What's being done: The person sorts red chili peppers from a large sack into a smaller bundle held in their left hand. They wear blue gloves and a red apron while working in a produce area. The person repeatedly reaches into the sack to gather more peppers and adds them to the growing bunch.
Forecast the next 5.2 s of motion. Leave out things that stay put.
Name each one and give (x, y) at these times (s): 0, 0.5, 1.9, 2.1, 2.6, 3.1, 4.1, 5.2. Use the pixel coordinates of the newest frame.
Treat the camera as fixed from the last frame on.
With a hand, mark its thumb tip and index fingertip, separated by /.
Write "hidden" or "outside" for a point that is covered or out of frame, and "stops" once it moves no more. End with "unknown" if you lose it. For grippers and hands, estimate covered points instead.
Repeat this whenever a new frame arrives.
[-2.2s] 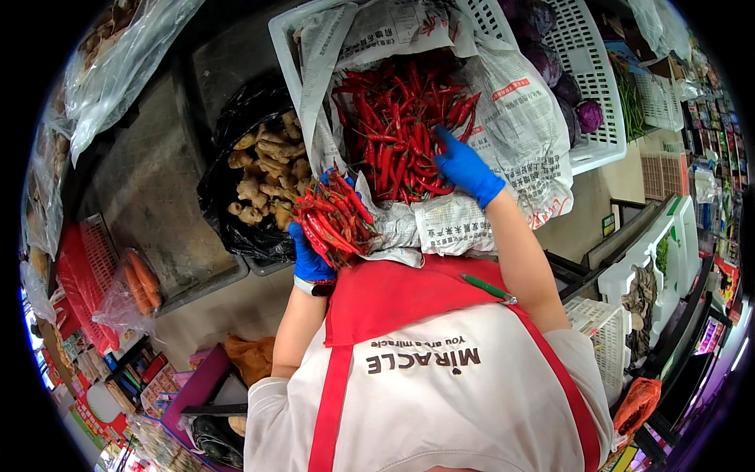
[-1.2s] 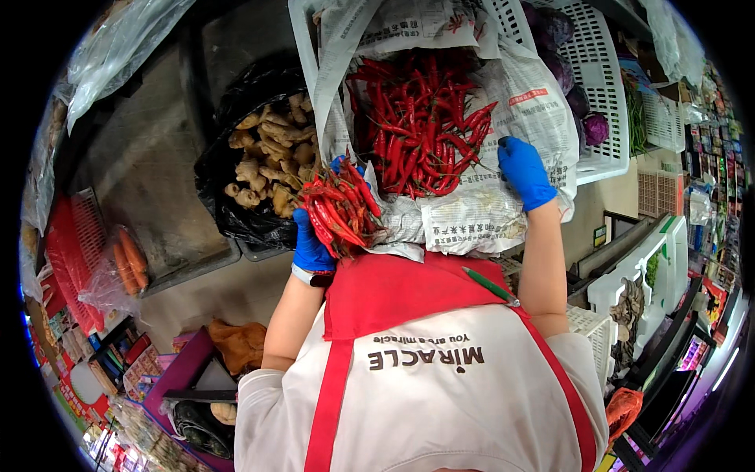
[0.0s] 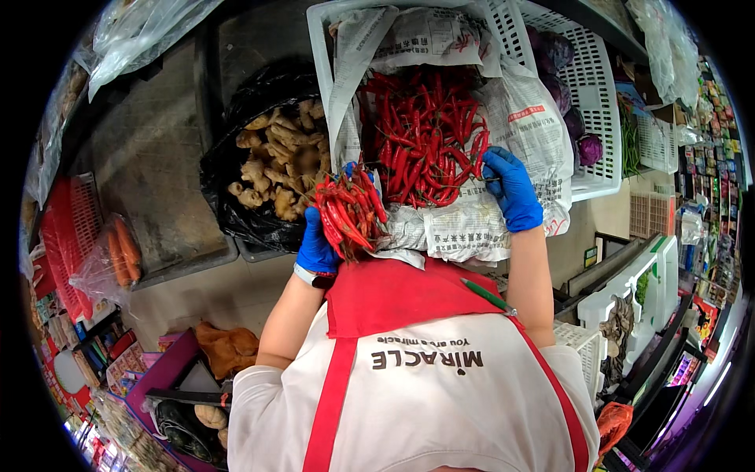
red chili pepper: (480, 155) (415, 183) hidden hidden hidden hidden hidden hidden
right hand: (486, 155)/(485, 155) (420, 181)/(413, 175) (482, 184)/(482, 181) (485, 172)/(489, 170) (474, 153)/(482, 151) (484, 159)/(479, 157) (479, 179)/(475, 164) (429, 98)/(438, 76)

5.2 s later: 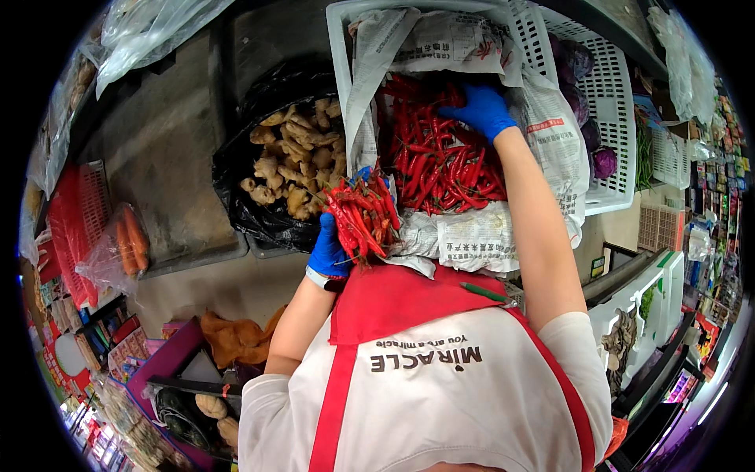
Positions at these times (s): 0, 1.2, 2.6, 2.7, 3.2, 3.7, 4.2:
pile of red chili peppers: (441, 151) (433, 145) (440, 148) (439, 149) (434, 165) (436, 159) (437, 157)
right hand: (445, 104)/(455, 81) (449, 133)/(454, 125) (457, 91)/(465, 78) (437, 83)/(440, 72) (431, 148)/(429, 125) (477, 199)/(463, 169) (484, 194)/(480, 172)

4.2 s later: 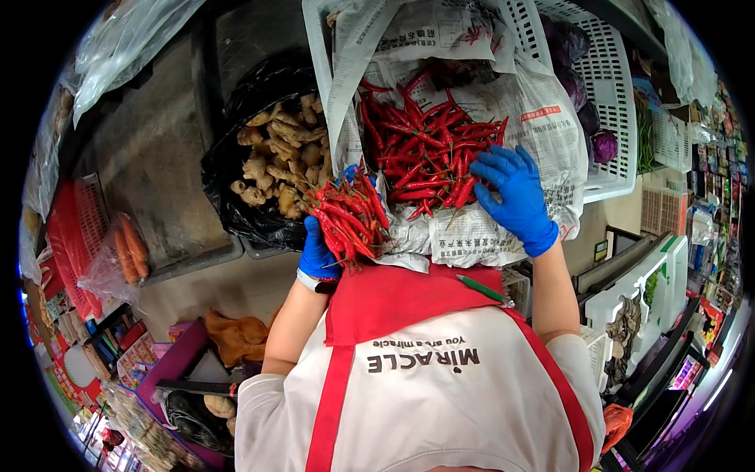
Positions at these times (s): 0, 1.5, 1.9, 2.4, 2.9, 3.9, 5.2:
right hand: (480, 187)/(475, 163) (472, 150)/(462, 135) (500, 166)/(495, 150) (368, 243)/(339, 238) (479, 173)/(475, 151) (464, 109)/(461, 92) (471, 136)/(467, 136)

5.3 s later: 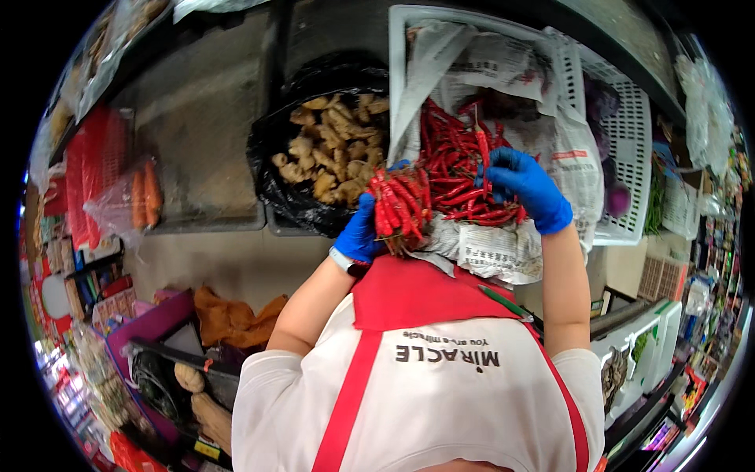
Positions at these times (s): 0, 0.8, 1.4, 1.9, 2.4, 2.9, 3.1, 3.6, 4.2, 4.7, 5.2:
pile of red chili peppers: (462, 168) (462, 168) (470, 168) (475, 171) (475, 171) (480, 178) (494, 170) (493, 170) (477, 177) stops
left hand: (361, 194)/(407, 177) (357, 198)/(401, 191) unknown
right hand: (487, 174)/(485, 170) (407, 230)/(407, 210) (500, 205)/(499, 193) (492, 110)/(492, 91) (510, 50)/(503, 57) (417, 128)/(422, 99) (416, 133)/(418, 111) (421, 143)/(421, 136) (472, 136)/(483, 121) (531, 157)/(532, 150) (537, 199)/(544, 185)

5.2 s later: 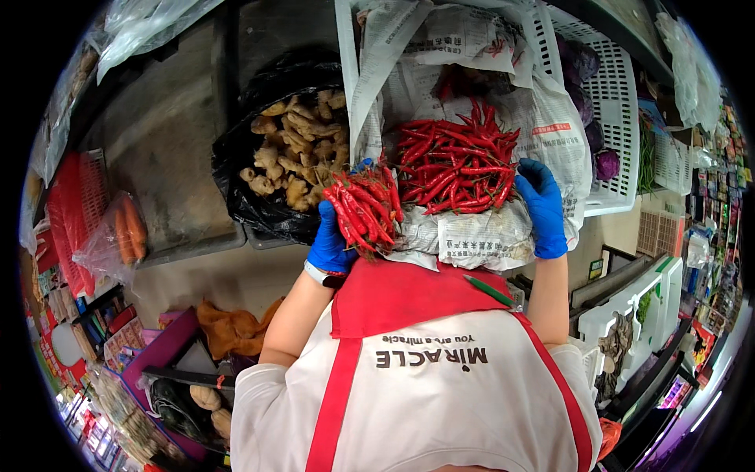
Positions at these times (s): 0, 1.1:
right hand: (518, 178)/(524, 161) (481, 154)/(486, 146)

